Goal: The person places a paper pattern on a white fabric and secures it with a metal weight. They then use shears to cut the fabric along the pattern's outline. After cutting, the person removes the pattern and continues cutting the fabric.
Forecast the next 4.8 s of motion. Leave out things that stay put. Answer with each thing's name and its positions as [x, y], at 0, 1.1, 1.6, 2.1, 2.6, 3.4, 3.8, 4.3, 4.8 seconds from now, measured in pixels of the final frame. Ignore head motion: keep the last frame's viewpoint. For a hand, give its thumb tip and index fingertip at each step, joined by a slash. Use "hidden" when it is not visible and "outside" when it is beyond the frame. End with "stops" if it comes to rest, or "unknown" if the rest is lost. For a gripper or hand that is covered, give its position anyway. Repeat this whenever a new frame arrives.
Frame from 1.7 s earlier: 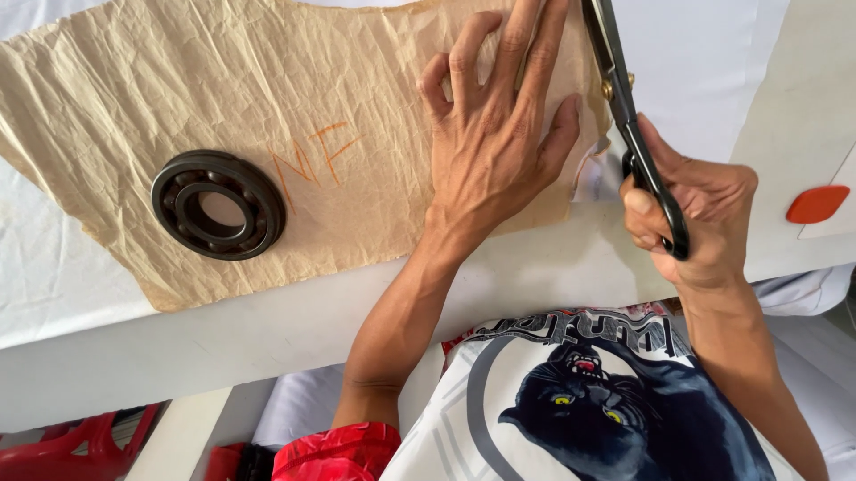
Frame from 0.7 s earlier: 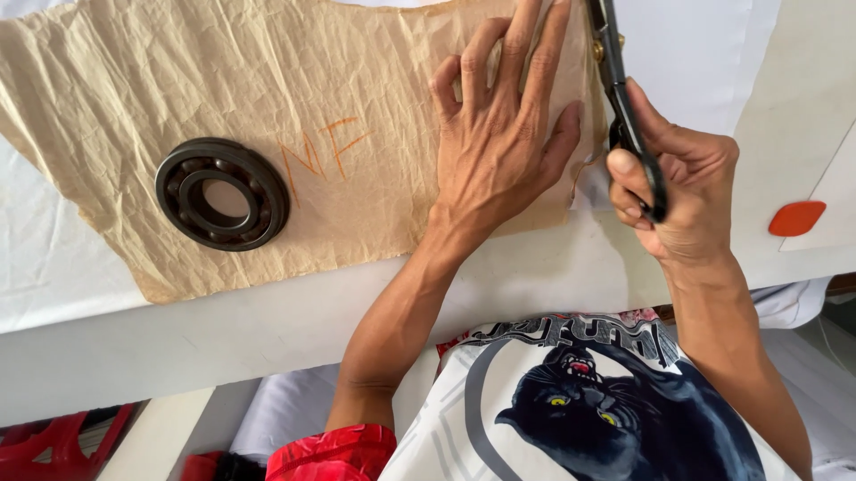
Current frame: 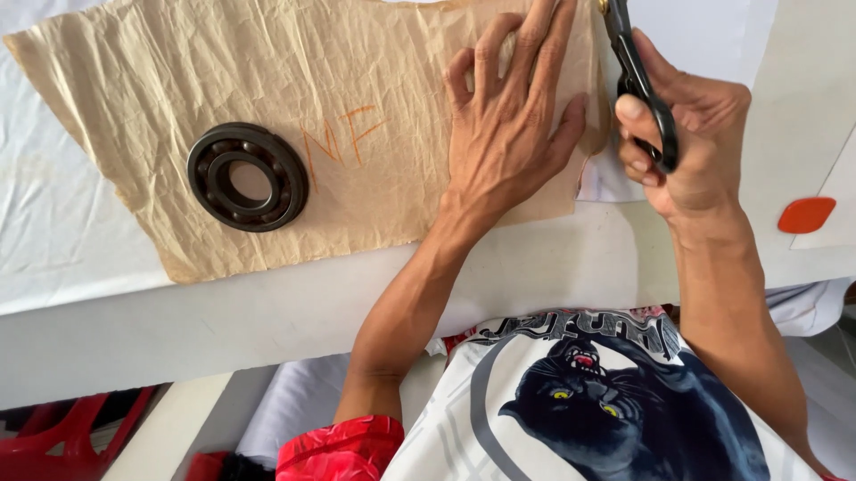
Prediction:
black tailor's shears with brass pivot: [619, 27] outside [654, 290] [628, 295] [693, 250] [773, 57] outside outside outside
large white fabric offcut: [702, 37] [771, 208] [404, 397] hidden hidden hidden hidden hidden hidden
left hand: [571, 98]/[565, 5] [679, 244]/[702, 231] [404, 389]/[401, 364] [485, 290]/[485, 263] [527, 103]/[545, 66] [559, 98]/[568, 28] [555, 87]/[563, 16] [552, 85]/[557, 10] [549, 89]/[557, 10]
right hand: [617, 104]/[627, 39] [780, 328]/[838, 284] [616, 336]/[651, 308] [590, 336]/[630, 307] [673, 324]/[705, 260] [850, 139]/[819, 69] outside outside outside

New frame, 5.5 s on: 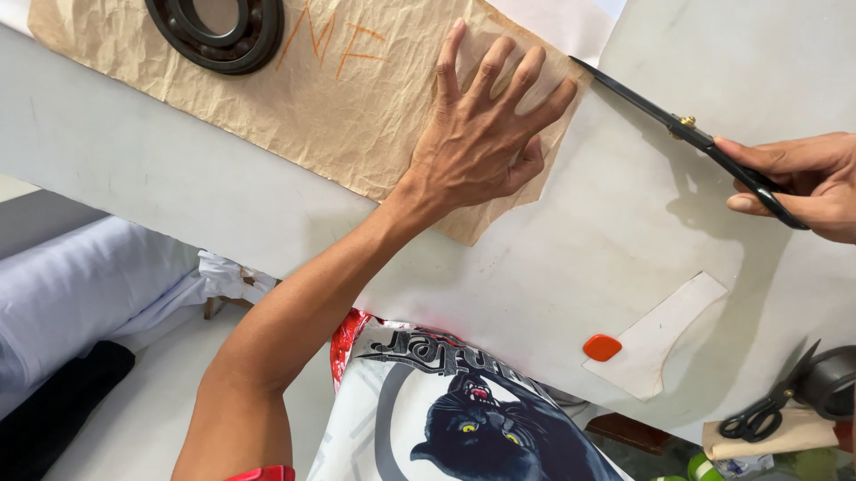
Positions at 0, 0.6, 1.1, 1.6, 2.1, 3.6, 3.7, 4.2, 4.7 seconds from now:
black tailor's shears with brass pivot: [685, 131] [680, 122] [678, 120] [684, 116] [672, 113] [654, 111] [654, 111] [643, 110] [640, 110]
left hand: [529, 136]/[570, 82] [528, 136]/[553, 79] [528, 142]/[517, 58] [525, 141]/[519, 62] [525, 138]/[514, 57] [501, 35]/[483, 24] [492, 31]/[473, 8] [493, 38]/outside [491, 42]/[461, 7]
right hand: [734, 204]/[717, 137] [727, 198]/[721, 130] [727, 199]/[718, 134] [746, 198]/[726, 129] [721, 192]/[710, 122] [712, 192]/[695, 120] [715, 195]/[694, 121] [697, 190]/[680, 119] [687, 189]/[677, 116]

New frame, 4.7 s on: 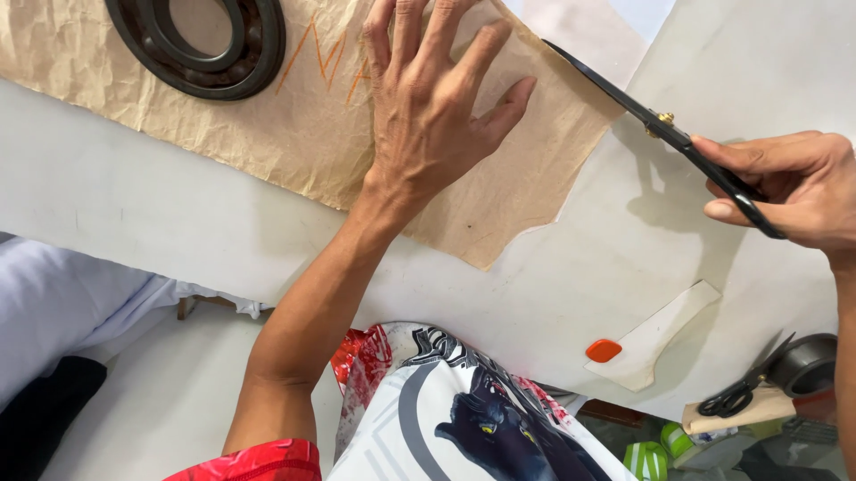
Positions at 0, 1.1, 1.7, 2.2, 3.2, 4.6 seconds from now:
black tailor's shears with brass pivot: [662, 127] [636, 120] [620, 117] [616, 123] [598, 116] [563, 100]
left hand: [526, 64]/[499, 29] [518, 63]/[493, 28] [516, 79]/outside [457, 13]/outside [462, 3]/outside outside
right hand: [706, 211]/[699, 135] [674, 207]/[670, 128] [654, 206]/[654, 127] [652, 211]/[647, 135] [617, 205]/[627, 126] [554, 195]/[582, 122]

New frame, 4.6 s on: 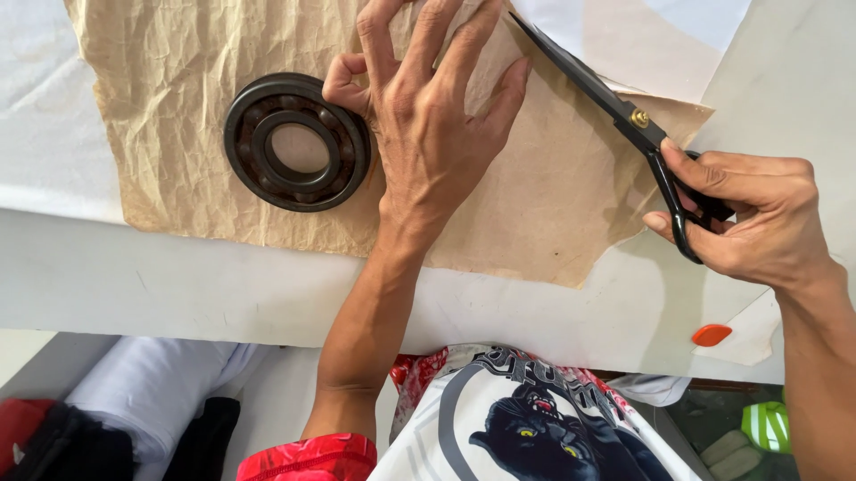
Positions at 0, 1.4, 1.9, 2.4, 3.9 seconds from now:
black tailor's shears with brass pivot: [637, 124] [599, 133] [584, 134] [574, 133] [546, 96]
left hand: [510, 43]/[502, 8] [513, 39]/outside [514, 36]/outside [511, 37]/outside [460, 45]/outside
right hand: [643, 218]/[663, 145] [594, 230]/[622, 154] [577, 230]/[609, 157] [568, 230]/[601, 161] [532, 209]/[570, 131]

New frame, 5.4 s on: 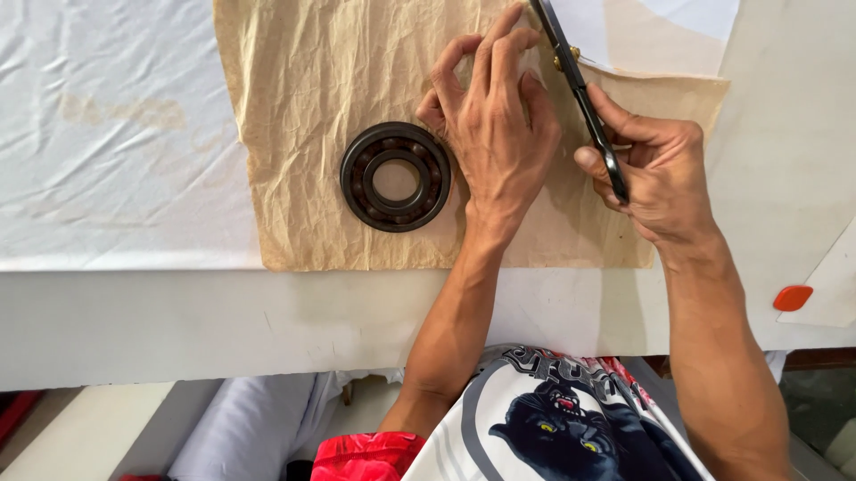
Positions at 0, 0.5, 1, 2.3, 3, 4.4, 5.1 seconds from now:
black tailor's shears with brass pivot: [568, 63] [773, 216] [751, 253] [759, 254] [770, 257] [656, 14] outside
curved white fabric offcut: [649, 33] [517, 254] [393, 461] hidden hidden hidden hidden
right hand: [574, 157]/[587, 91] [708, 277]/[764, 242] [693, 293]/[745, 272] [698, 295]/[744, 269] [715, 291]/[755, 265] [758, 61]/[698, 16] [750, 43]/outside

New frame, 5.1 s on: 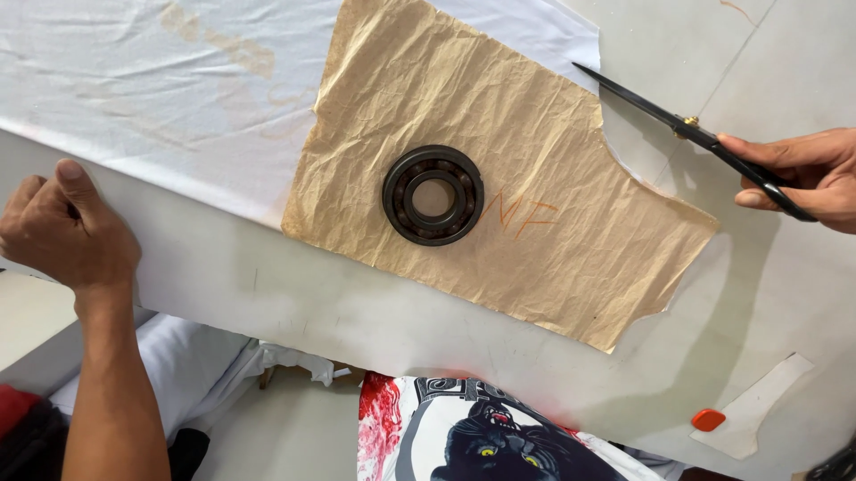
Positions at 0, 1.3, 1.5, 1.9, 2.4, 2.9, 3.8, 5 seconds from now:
black tailor's shears with brass pivot: [689, 131] [657, 109] [660, 105] [642, 92] [626, 82] [615, 78] [589, 53] [540, 15]
left hand: [63, 167]/[91, 226] [65, 167]/[89, 232] [68, 166]/[93, 229] [72, 165]/[94, 229] [74, 165]/[93, 230] [77, 168]/[92, 230] [83, 166]/[95, 231] [86, 163]/[96, 222]
right hand: [741, 202]/[722, 137] [712, 182]/[688, 111] [717, 178]/[690, 107] [699, 166]/[673, 96] [683, 154]/[654, 82] [668, 150]/[647, 78] [641, 132]/[624, 58] [598, 94]/[572, 20]

